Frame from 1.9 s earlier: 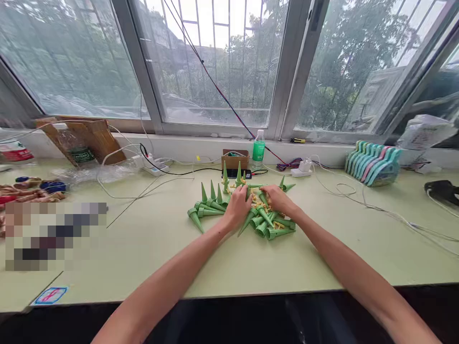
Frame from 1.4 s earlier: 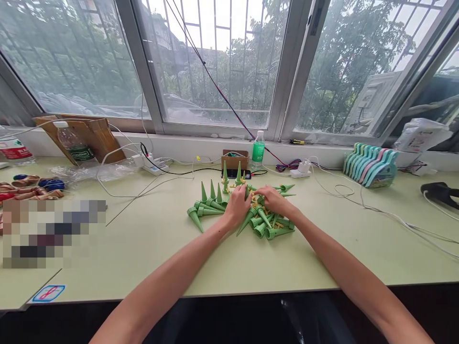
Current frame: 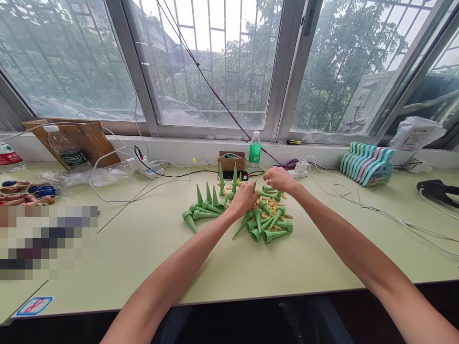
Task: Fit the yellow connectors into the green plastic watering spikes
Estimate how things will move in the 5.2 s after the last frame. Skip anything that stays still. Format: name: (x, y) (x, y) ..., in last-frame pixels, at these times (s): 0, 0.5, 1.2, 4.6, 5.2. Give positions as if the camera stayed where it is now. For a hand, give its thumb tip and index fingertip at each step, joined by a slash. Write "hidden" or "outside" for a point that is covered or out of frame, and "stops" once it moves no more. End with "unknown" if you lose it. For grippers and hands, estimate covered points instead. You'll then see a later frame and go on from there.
left hand: (256, 191)/(255, 190) (256, 192)/(255, 191) (257, 194)/(257, 192) (251, 202)/(252, 199) (247, 199)/(248, 201)
right hand: (268, 184)/(265, 183) (263, 192)/(261, 194) unknown

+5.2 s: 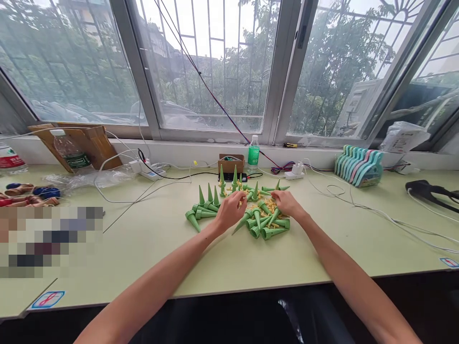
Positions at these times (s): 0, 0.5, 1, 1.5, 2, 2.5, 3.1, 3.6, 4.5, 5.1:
left hand: (247, 199)/(247, 202) (234, 201)/(234, 206) (248, 216)/(246, 211) (255, 234)/(257, 222) (250, 218)/(252, 219) (247, 217)/(247, 218) (240, 209)/(242, 209) (231, 198)/(232, 200) (240, 204)/(237, 191) (238, 204)/(237, 194)
right hand: (277, 199)/(269, 196) (269, 203)/(259, 202) (266, 196)/(261, 197) (270, 194)/(270, 199) (273, 231)/(273, 232) (266, 230)/(264, 229) (255, 196)/(260, 205) (242, 200)/(238, 194) (248, 196)/(243, 189) (252, 203)/(248, 204)

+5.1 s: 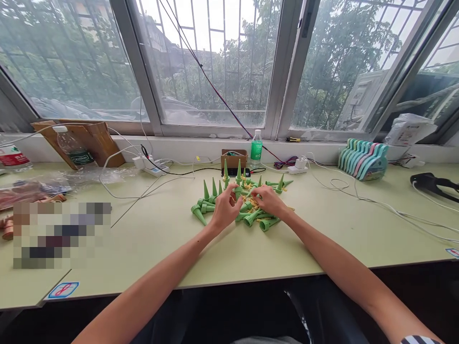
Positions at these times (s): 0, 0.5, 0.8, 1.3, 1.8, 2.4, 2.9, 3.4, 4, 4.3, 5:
right hand: (255, 197)/(251, 199) (258, 197)/(253, 201) (257, 198)/(253, 201) (257, 198)/(253, 200) (256, 197)/(253, 201) (256, 199)/(252, 202) (253, 190)/(248, 193) (254, 190)/(248, 190) (250, 190)/(245, 190) (249, 193)/(245, 191) (246, 195)/(244, 198)

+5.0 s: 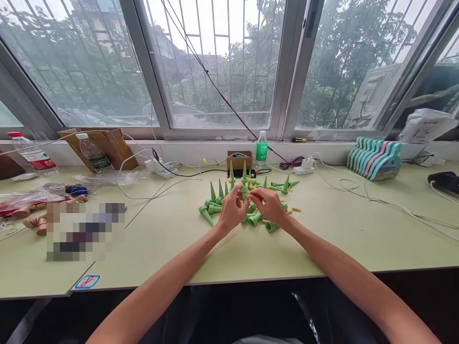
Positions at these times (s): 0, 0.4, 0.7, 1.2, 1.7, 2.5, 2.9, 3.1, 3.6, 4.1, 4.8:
green plastic watering spike: (244, 192) (245, 195) (245, 196) (246, 197) (243, 194) (248, 197) (247, 191) (249, 192) (243, 198) (251, 198) (250, 192)
left hand: (249, 199)/(246, 189) (247, 200)/(247, 190) (247, 201)/(249, 190) (248, 203)/(251, 191) (247, 199)/(247, 188) (250, 202)/(250, 192) (250, 197)/(249, 187) (244, 191)/(244, 190) (240, 187)/(247, 206) (248, 193)/(247, 204) (253, 198)/(252, 195)
right hand: (251, 196)/(249, 199) (251, 197)/(250, 201) (252, 196)/(251, 203) (252, 196)/(252, 203) (249, 198)/(249, 197) (253, 195)/(261, 207) (255, 192)/(259, 204) (257, 191)/(259, 202) (254, 196)/(257, 205) (256, 192)/(261, 203) (257, 191)/(262, 203)

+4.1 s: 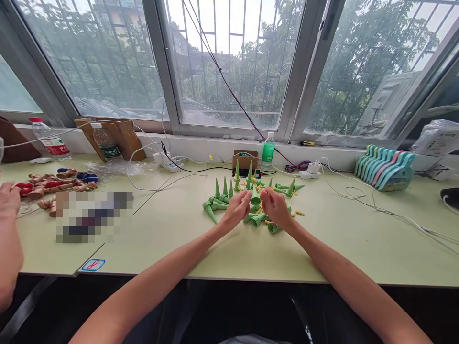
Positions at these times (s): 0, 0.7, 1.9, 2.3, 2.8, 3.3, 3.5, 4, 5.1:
left hand: (253, 192)/(251, 203) (258, 197)/(257, 195) (261, 201)/(255, 204) (260, 199)/(254, 199) (250, 187)/(251, 203) (255, 193)/(254, 202) (258, 197)/(255, 199) (257, 199)/(257, 197) (253, 190)/(253, 193)

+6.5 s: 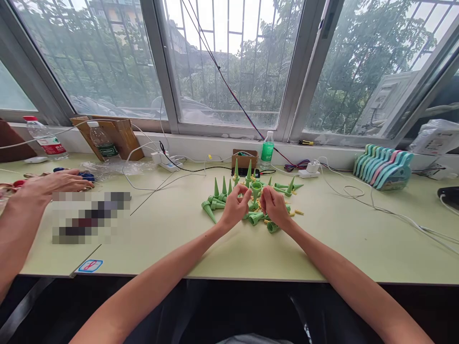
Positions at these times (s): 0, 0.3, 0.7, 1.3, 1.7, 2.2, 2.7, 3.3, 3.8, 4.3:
left hand: (253, 190)/(250, 194) (247, 185)/(248, 208) (249, 187)/(249, 210) (257, 198)/(253, 200) (257, 197)/(255, 193) (253, 190)/(252, 206) (257, 198)/(254, 194) (252, 191)/(253, 197) (254, 193)/(250, 207) (259, 203)/(260, 199)

